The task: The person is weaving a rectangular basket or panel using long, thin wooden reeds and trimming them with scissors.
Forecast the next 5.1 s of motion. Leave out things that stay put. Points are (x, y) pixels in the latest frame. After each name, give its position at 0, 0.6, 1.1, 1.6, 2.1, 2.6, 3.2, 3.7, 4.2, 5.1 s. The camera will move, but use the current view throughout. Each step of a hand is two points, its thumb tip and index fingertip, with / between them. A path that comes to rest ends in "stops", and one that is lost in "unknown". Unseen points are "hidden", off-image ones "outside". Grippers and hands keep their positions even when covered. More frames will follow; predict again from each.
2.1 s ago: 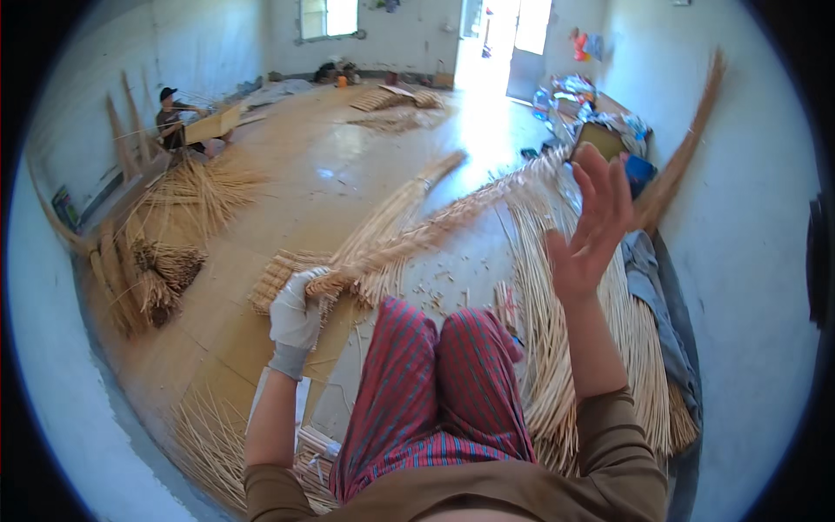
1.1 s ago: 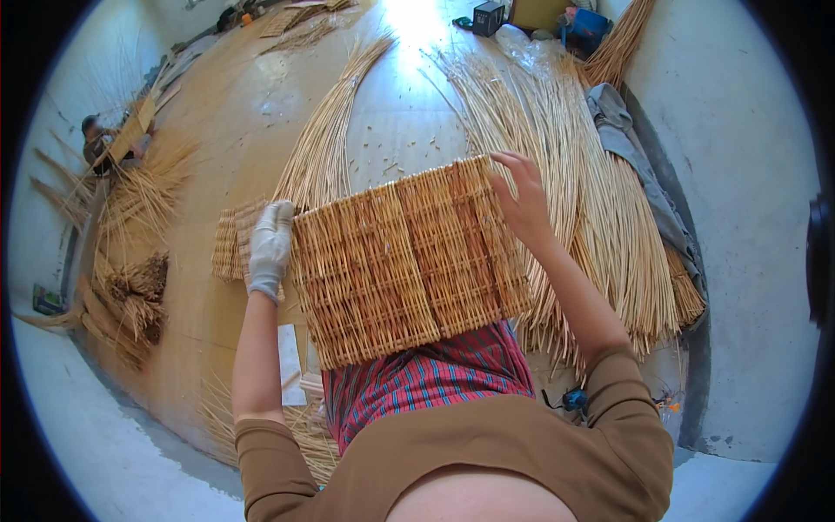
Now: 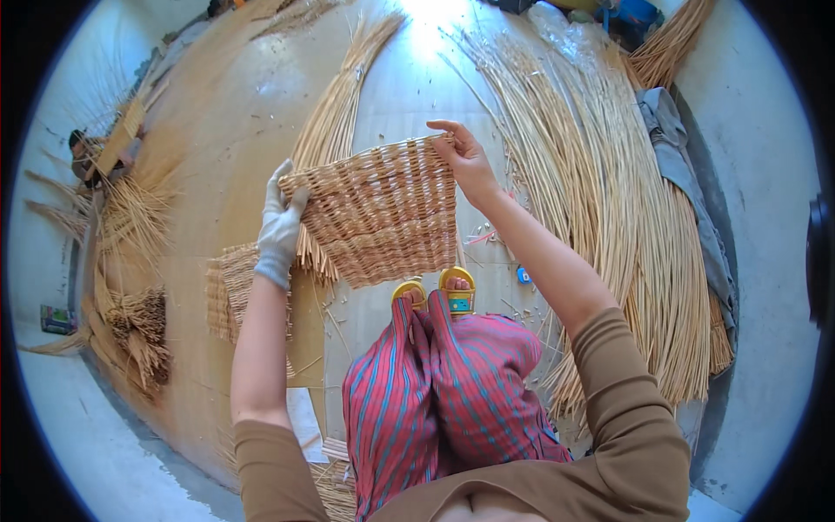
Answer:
rectangular woven reed panel: (381, 209) (397, 229) (413, 251) (410, 252) (402, 250) (364, 174) (405, 241) (403, 251) (385, 251) (409, 368)
short wooden stick: hidden hidden hidden hidden hidden hidden hidden hidden (446, 232) (490, 241)
left hand: (308, 188)/(290, 161) (335, 193)/(333, 184) (362, 219)/(360, 212) (360, 228)/(356, 219) (346, 217)/(329, 206) (298, 243)/(313, 225) (354, 237)/(353, 228) (355, 245)/(352, 236) (326, 255)/(319, 246) unknown
right hand: (433, 142)/(427, 127) (417, 154)/(415, 151) (436, 187)/(436, 188) (443, 190)/(441, 192) (432, 183)/(430, 178) (447, 207)/(441, 198) (430, 174)/(435, 175) (432, 194)/(433, 194) (453, 253)/(453, 255) (561, 345)/(573, 338)

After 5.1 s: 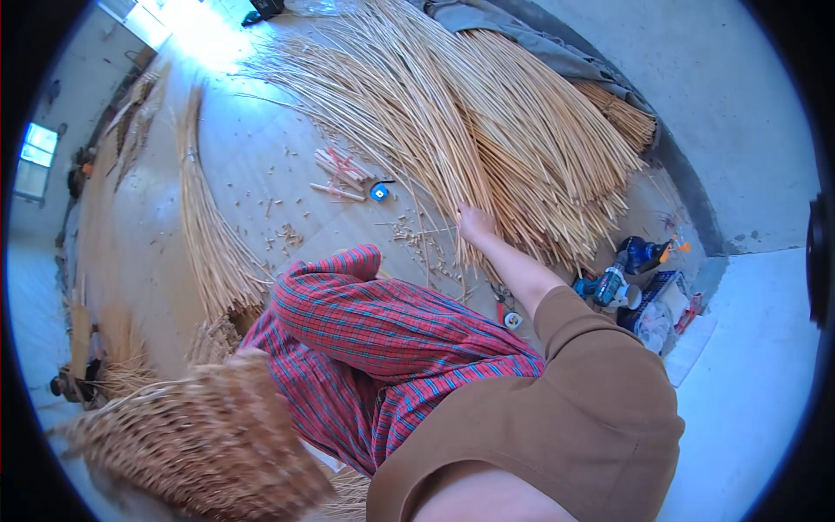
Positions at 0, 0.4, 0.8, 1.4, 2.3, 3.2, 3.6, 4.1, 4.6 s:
rectangular woven reed panel: (312, 324) (342, 373) (340, 367) (331, 390) (309, 376) (321, 376) (319, 373) (318, 371) (332, 381)
long pale reed: hidden (452, 164) (437, 151) (249, 281) (217, 236) (325, 158) (328, 175) (316, 186) (329, 188)
right hand: (455, 225)/(462, 212) (464, 225)/(466, 221) (466, 205)/(465, 205) (311, 368)/(309, 365) (292, 288)/(287, 281) (316, 210)/(318, 207) (321, 217)/(323, 216) (318, 247)/(320, 246) (320, 285)/(322, 282)

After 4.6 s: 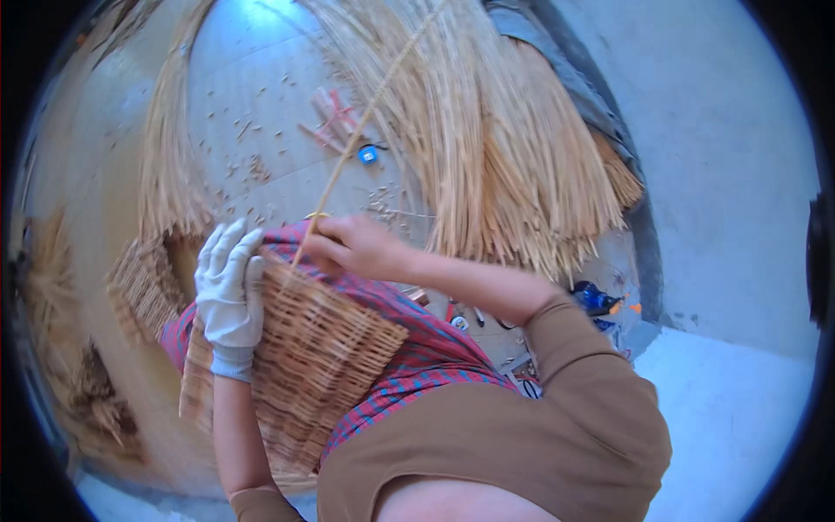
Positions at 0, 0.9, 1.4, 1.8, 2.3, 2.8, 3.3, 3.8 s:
rectangular woven reed panel: (294, 359) (291, 350) (289, 357) (280, 357) (261, 359) (263, 361) (291, 363) (314, 349)
long pale reed: (359, 130) (336, 131) (345, 104) (384, 87) (351, 137) (372, 89) (390, 89) (362, 148)
long reddish-brown reed: hidden hidden (403, 148) (540, 117) (353, 81) (450, 56) (418, 80) (390, 202)
left hand: (257, 258)/(253, 231) (248, 272)/(229, 240) (245, 272)/(223, 238) (245, 262)/(228, 230) (277, 277)/(268, 259) (228, 277)/(206, 259) (320, 282)/(315, 245) (356, 296)/(371, 291)
right hand: (305, 239)/(306, 235) (377, 202)/(378, 186) (394, 200)/(395, 193) (592, 106)/(593, 74) (378, 45)/(356, 35) (322, 191)/(315, 191) (339, 259)/(322, 259) (449, 321)/(461, 307)

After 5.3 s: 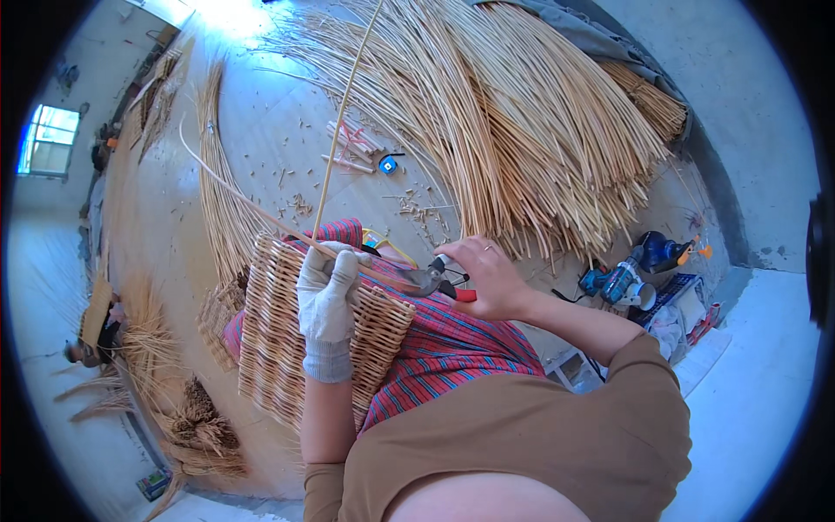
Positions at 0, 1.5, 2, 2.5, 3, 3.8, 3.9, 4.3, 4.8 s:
rectangular woven reed panel: (317, 337) (288, 336) (307, 331) (297, 328) (293, 327) (303, 333) (308, 333) (315, 335) (316, 347)
long pale reed: (339, 120) (329, 107) (334, 71) (320, 82) (332, 96) (333, 95) (347, 101) (308, 158) (314, 145)
long reddish-brown reed: (248, 202) (407, 26) (327, 45) (292, 61) (315, 81) (301, 220) (397, 143) (266, 172) (255, 154)
red and black handled shears: (437, 281) hidden hidden hidden hidden hidden hidden (487, 287) (487, 287)
left hand: (343, 249)/(345, 249) (341, 282)/(318, 269) (277, 292)/(265, 288) (289, 299)/(260, 283) (304, 300)/(269, 285) (294, 294)/(263, 286) (297, 291)/(264, 282) (261, 294)/(248, 294) (235, 313)/(247, 305)
right hand: (452, 299)/(444, 252) (337, 248)/(320, 250) (322, 176)/(313, 183) (314, 179)/(311, 182) (330, 205)/(324, 206) (304, 226)/(312, 206) (327, 233)/(346, 216) (339, 129)/(344, 118) (465, 216)/(468, 213)

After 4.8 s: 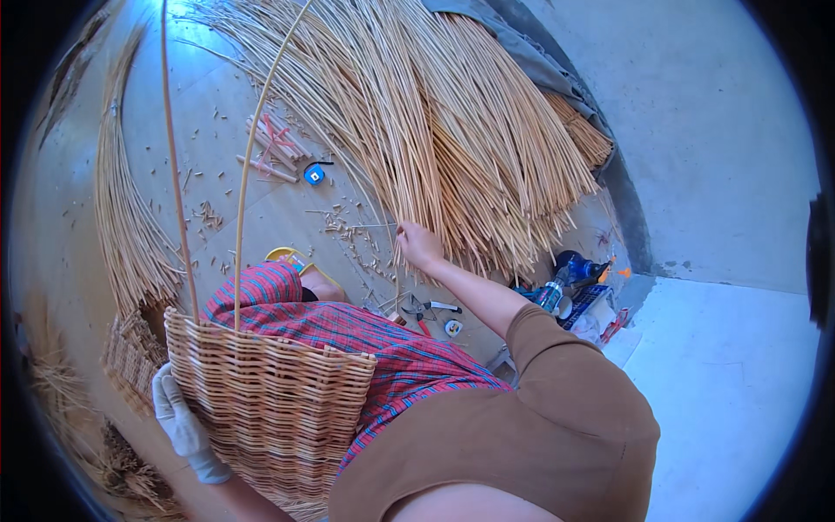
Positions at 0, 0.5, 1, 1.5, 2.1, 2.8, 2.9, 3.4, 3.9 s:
rectangular woven reed panel: (267, 405) (265, 401) (271, 395) (264, 394) (259, 390) (260, 400) (265, 397) (255, 387) (258, 394)
long pale reed: (248, 150) (248, 143) (264, 123) (262, 155) (275, 153) (215, 156) (221, 153) (223, 173) (219, 191)
long reddish-brown reed: (174, 157) (178, 140) (196, 124) (203, 167) (214, 172) (155, 167) (161, 165) (170, 190) (169, 205)
long pale reed: hidden hidden (426, 147) (392, 123) (372, 117) (285, 149) (286, 147) (295, 152) (285, 164)
long pale reed: hidden hidden hidden hidden hidden hidden (432, 149) (421, 143) (430, 113)
left hand: (165, 378)/(174, 364) (162, 365)/(175, 362) (247, 383)/(191, 363) (259, 376)/(188, 360) (262, 371)/(194, 354) (231, 384)/(181, 373) (232, 381)/(182, 369) (244, 377)/(200, 365) (245, 380)/(203, 372)
right hand: (398, 237)/(400, 234) (408, 219)/(419, 217) (417, 204)/(421, 207) (329, 239)/(331, 226) (290, 291)/(294, 279) (433, 219)/(449, 214) (439, 219)/(451, 218) (357, 272)/(358, 251) (344, 280)/(348, 267)

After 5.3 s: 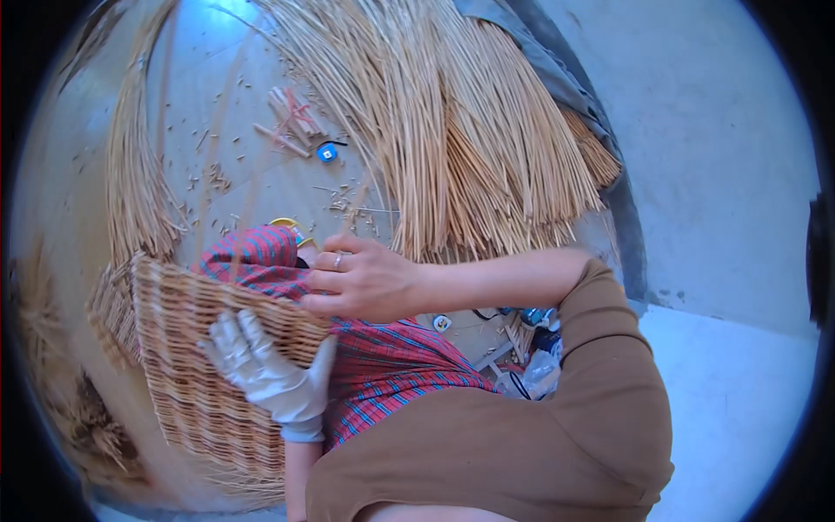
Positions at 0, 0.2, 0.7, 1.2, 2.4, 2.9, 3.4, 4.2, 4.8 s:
rectangular woven reed panel: (228, 359) (215, 351) (216, 352) (209, 349) (218, 364) (219, 370) (229, 351) (228, 383) (236, 378)
long pale reed: (215, 137) (201, 101) (204, 149) (215, 134) (175, 134) (167, 151) (174, 104) hidden hidden
long reddish-brown reed: (162, 130) (140, 102) (153, 146) (160, 155) (134, 129) (119, 137) (148, 146) hidden hidden
long pale reed: (254, 176) (245, 112) (256, 142) (284, 103) (247, 146) (258, 164) (260, 82) hidden hidden
long pale reed: (363, 183) (343, 134) (363, 164) (391, 105) (354, 175) (449, 283) (350, 153) hidden hidden
long pale reed: hidden hidden (435, 132) (462, 96) (380, 91) (442, 127) (320, 94) hidden hidden
small round white tape measure: (442, 322) (442, 322) (442, 322) hidden hidden hidden hidden (433, 323) (429, 306)
left hand: (319, 336)/(243, 311) (311, 350)/(229, 310) (325, 352)/(233, 310) (292, 357)/(205, 327) (309, 342)/(223, 297) (308, 343)/(221, 301) (360, 320)/(341, 272) (213, 286)/(187, 214) (230, 321)/(179, 243)
right hand: (330, 306)/(315, 304) (390, 241)/(390, 227) (426, 195)/(425, 194) (308, 279)/(314, 259) (332, 233)/(331, 231) (320, 239)/(333, 231) (409, 223)/(405, 205) (426, 332)/(429, 326) (423, 319)/(434, 309)

